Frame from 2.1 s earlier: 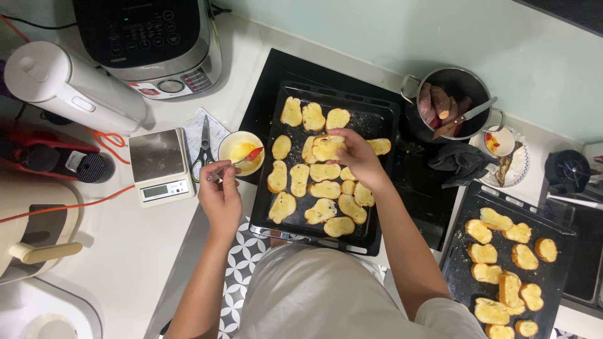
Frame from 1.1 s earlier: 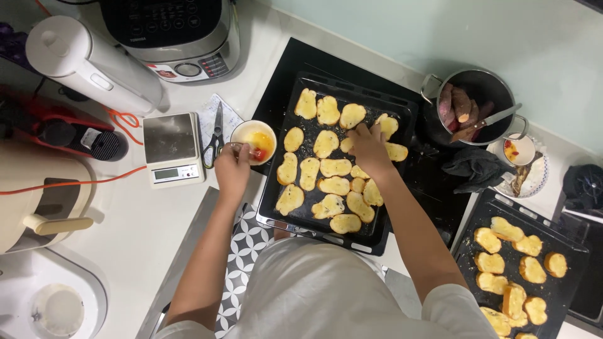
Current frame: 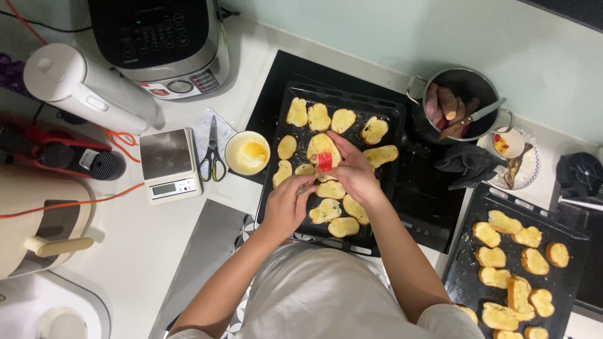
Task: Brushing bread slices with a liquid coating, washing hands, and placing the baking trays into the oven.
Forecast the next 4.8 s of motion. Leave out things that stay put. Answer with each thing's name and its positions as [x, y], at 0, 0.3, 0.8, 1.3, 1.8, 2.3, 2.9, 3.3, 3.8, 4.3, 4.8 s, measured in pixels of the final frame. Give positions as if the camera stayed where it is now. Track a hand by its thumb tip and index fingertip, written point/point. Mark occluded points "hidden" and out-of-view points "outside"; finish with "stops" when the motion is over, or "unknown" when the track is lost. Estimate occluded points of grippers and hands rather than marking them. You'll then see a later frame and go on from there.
red silicone pastry brush: [316, 176] [287, 163] [236, 162] [234, 158] [247, 161] [274, 161] [286, 160] [233, 160] [246, 164] [238, 168] [297, 169]
rounded bread slice: [323, 152] [344, 148] [347, 144] [351, 151] stops
oblong bread slice: [331, 173] [331, 173] [331, 173] [331, 173] [333, 177] [313, 160] [328, 156] [328, 165] [337, 169] stops
wide bread slice: [289, 209] [289, 209] [289, 209] [289, 209] [289, 209] [289, 209] [289, 209] [289, 209] [289, 209] [288, 212] [311, 155]
left hand: [312, 187]/[310, 178] [277, 172]/[275, 164] [235, 159]/[231, 155] [237, 159]/[235, 153] [231, 157]/[237, 159] [257, 167]/[261, 163] [271, 164]/[274, 159] [233, 157]/[231, 154] [233, 159]/[237, 161] [216, 168]/[224, 171] [282, 181]/[282, 174]
right hand: [329, 167]/[328, 133] [329, 154]/[337, 138] [350, 147]/[343, 131] [325, 166]/[327, 168] [310, 198]/[304, 164] [319, 164]/[324, 154] [326, 159]/[328, 144] [320, 161]/[325, 160] [308, 172]/[309, 170] [296, 219]/[283, 200] [322, 153]/[312, 140]

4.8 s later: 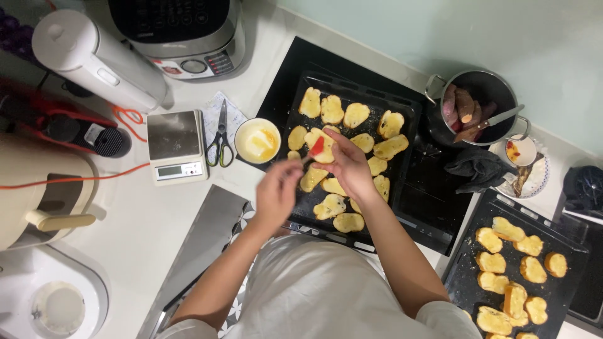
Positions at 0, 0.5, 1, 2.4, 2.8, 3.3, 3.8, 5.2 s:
red silicone pastry brush: [307, 157] [298, 162] [255, 157] [250, 146] [290, 153] [313, 182] [247, 158] [291, 147]
wide bread slice: [321, 145] [336, 143] [334, 153] [305, 207] stops
peanut-shaped bread slice: [293, 159] [293, 159] [293, 159] [306, 159] [311, 153] [331, 150] [321, 160] [288, 191]
left hand: [292, 168]/[291, 161] [293, 173]/[291, 165] [249, 160]/[247, 156] [231, 142]/[236, 145] [281, 166]/[280, 157] [309, 190]/[309, 181] [243, 162]/[239, 157] [276, 151]/[279, 145]
right hand: [333, 144]/[323, 130] [328, 155]/[336, 128] [326, 157]/[327, 141] [308, 166]/[311, 150] [316, 163]/[313, 142] [324, 153]/[329, 138] [331, 147]/[318, 145] [305, 150]/[304, 127]

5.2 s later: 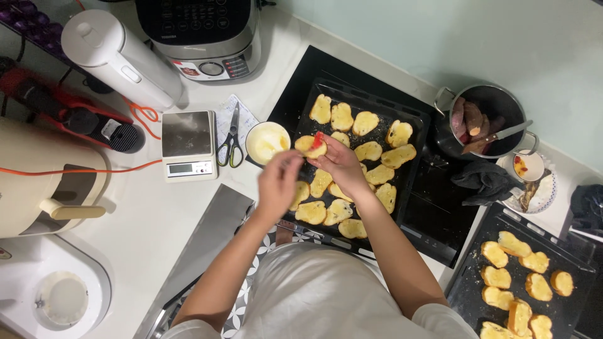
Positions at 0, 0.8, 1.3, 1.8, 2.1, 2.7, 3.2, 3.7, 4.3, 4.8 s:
red silicone pastry brush: [305, 153] [273, 150] [251, 146] [260, 151] [257, 153] [265, 140] [327, 153] [275, 149] [257, 140] [263, 138]
small oval bread slice: [310, 146] [316, 160] [308, 164] stops
notched bread slice: [320, 109] [320, 109] [321, 112] [321, 122] [320, 121] [319, 130] [322, 134] [340, 141] [333, 115] [329, 118]
left hand: [290, 156]/[293, 151] [269, 151]/[269, 148] [249, 140]/[247, 139] [261, 149]/[259, 147] [259, 142]/[255, 146] [241, 141]/[248, 145] [319, 177]/[328, 159] [273, 158]/[271, 151] [260, 135]/[255, 132] [259, 129]/[262, 133]
right hand: [318, 157]/[317, 134] [318, 155]/[316, 147] [322, 112]/[321, 100] [319, 129]/[326, 112] [321, 136]/[328, 106] [331, 128]/[324, 119] [343, 146]/[333, 125] [342, 133]/[344, 129] [333, 112]/[339, 100] [336, 158]/[341, 132]

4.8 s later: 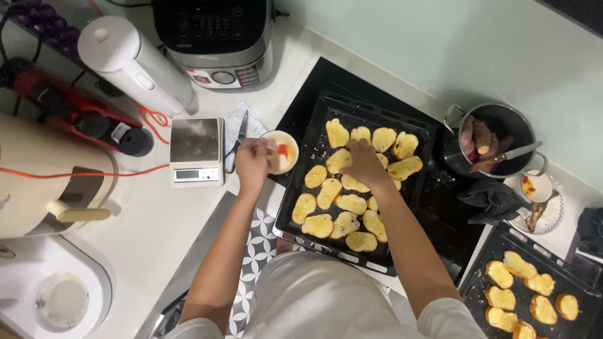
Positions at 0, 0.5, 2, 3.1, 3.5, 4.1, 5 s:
red silicone pastry brush: [269, 150] [276, 152] [273, 160] [260, 159] [274, 153] [320, 166] [279, 159]
oblong bread slice: [355, 183] [355, 183] [355, 183] [354, 179] [349, 172] [342, 163] [362, 169]
left hand: [267, 140]/[269, 145] [267, 144]/[272, 150] [273, 165]/[271, 159] [262, 149]/[256, 152] [266, 145]/[270, 150] [307, 182]/[312, 173] [277, 162]/[277, 158]
right hand: [341, 172]/[347, 146] [341, 163]/[350, 152] [349, 152]/[342, 143] [353, 187]/[356, 175] [350, 172]/[350, 163] [342, 175]/[343, 153] [347, 175]/[359, 158]

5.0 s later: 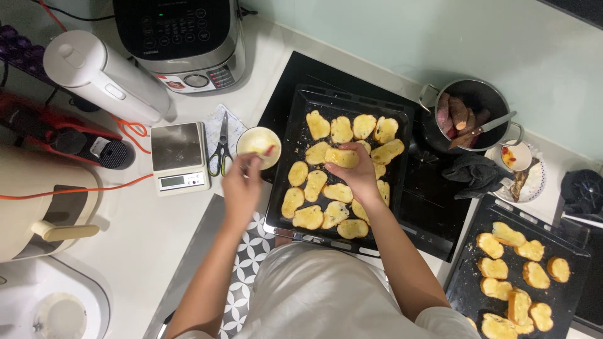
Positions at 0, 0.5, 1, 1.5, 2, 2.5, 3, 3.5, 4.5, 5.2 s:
red silicone pastry brush: [259, 156] [255, 161] [258, 157] [254, 157] [262, 146] [319, 182] [241, 147] [259, 150] [251, 148] [295, 152]
oblong bread slice: [342, 157] [328, 166] [334, 170] stops
oblong bread slice: [338, 192] [338, 192] [338, 192] [338, 192] [335, 189] [340, 166] [347, 179] [338, 189] [337, 189] [327, 173]
left hand: [258, 159]/[257, 156] [252, 152]/[253, 155] [254, 157]/[255, 155] [250, 146]/[251, 151] [239, 146]/[248, 149] [309, 207]/[321, 191] [243, 142]/[242, 143] [259, 154]/[263, 148] [249, 137]/[251, 142] [280, 150]/[288, 149]
right hand: [329, 166]/[339, 147] [341, 155]/[330, 154] [338, 172]/[343, 158] [341, 203]/[342, 182] [342, 196]/[346, 184] [348, 168]/[343, 153] [337, 181]/[345, 168] [348, 176]/[339, 175] [342, 184]/[338, 177] [334, 184]/[330, 160]

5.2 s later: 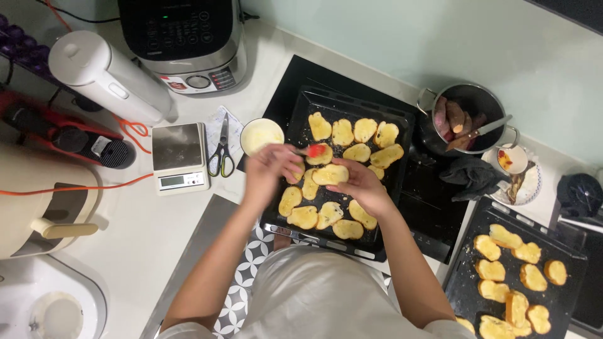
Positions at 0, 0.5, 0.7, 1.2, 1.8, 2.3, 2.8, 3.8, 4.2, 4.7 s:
red silicone pastry brush: [301, 153] [330, 188] [306, 178] [254, 148] [251, 136] stops
oblong bread slice: [340, 172] [340, 172] [340, 172] [340, 172] [340, 172] [328, 183] [331, 174] stops
oblong bread slice: [331, 174] [334, 168] [337, 175] [337, 191] [337, 188] [324, 200] stops
left hand: [285, 150]/[293, 149] [323, 206]/[328, 195] [300, 188]/[302, 181] [256, 143]/[241, 143] [273, 163]/[232, 126] stops
right hand: [338, 184]/[334, 161] [341, 174]/[337, 156] [344, 174]/[339, 161] [332, 200]/[335, 184] [347, 181]/[351, 183] [335, 191]/[341, 190] [331, 189]/[338, 188] [362, 194]/[369, 184] [359, 207]/[376, 184] [382, 195]/[377, 174]

